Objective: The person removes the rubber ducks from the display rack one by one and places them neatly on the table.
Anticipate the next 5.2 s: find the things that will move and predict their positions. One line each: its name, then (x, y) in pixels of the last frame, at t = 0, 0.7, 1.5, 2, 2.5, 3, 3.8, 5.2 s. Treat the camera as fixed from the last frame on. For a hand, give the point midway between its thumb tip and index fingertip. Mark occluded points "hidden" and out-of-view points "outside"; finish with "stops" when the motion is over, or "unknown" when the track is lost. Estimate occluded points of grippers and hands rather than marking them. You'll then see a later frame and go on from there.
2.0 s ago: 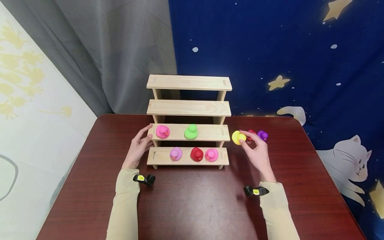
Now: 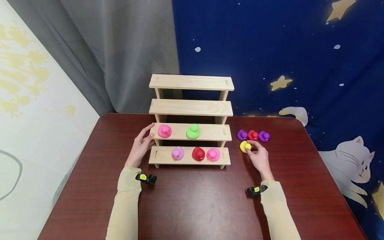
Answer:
green rubber duck: (193, 132) (193, 132) (193, 132) (193, 132) (193, 132) (193, 132) (196, 133) (230, 139)
right hand: (244, 145) (239, 138) (221, 135) (209, 135) (200, 129) (192, 127) (197, 129) (233, 138)

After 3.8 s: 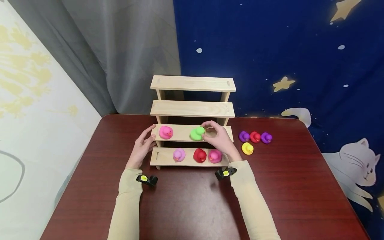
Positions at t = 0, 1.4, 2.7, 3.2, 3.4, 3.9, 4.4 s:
green rubber duck: (197, 134) (232, 141) (261, 150) (263, 151) (263, 151) (260, 148) (259, 148)
right hand: (199, 131) (234, 140) (263, 150) (265, 152) (264, 152) (261, 150) (262, 149)

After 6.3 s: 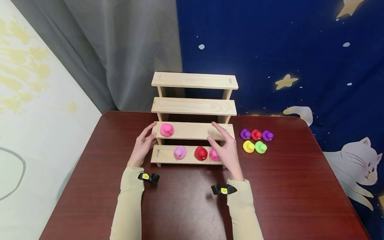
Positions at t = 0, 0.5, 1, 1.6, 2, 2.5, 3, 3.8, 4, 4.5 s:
pink rubber duck: (167, 130) (167, 130) (167, 130) (167, 130) (166, 130) (167, 132) (173, 132) (187, 132) (191, 132) (200, 132)
right hand: (207, 130) (190, 129) (181, 129) (168, 129) (161, 129) (164, 130) (170, 130) (185, 129) (189, 130) (198, 130)

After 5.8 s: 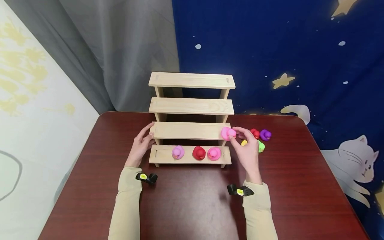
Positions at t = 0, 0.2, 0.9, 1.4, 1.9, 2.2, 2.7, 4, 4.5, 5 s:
pink rubber duck: (228, 134) (233, 135) (254, 136) (265, 140) (271, 146) (274, 146) (271, 147) hidden (270, 146) (270, 146)
left hand: (150, 128) (150, 128) (150, 128) (150, 127) (150, 128) (150, 128) (150, 128) (148, 143) (150, 150) (151, 151)
right hand: (229, 132) (234, 133) (256, 135) (267, 139) (272, 145) (275, 146) (272, 146) (252, 142) (233, 146) (216, 150)

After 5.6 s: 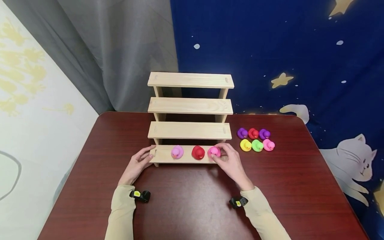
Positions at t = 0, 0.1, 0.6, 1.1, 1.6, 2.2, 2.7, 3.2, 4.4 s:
pink rubber duck: (214, 153) (214, 153) (215, 153) (224, 153) (234, 153) (246, 155) (249, 160) stops
right hand: (209, 152) (209, 153) (211, 154) (222, 154) (232, 154) (243, 156) (248, 160) (249, 161) (248, 153)

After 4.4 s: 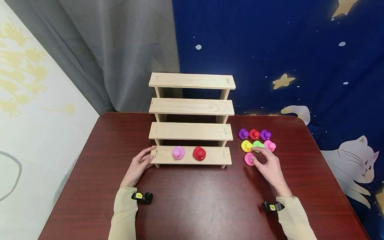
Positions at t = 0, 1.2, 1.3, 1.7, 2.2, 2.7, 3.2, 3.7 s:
red rubber duck: (199, 153) (199, 153) (199, 153) (199, 153) (199, 154) (201, 154) (211, 154) (226, 153)
right hand: (249, 154) (218, 154) (216, 154) (208, 152) (197, 153) (198, 155) (210, 154) (224, 153)

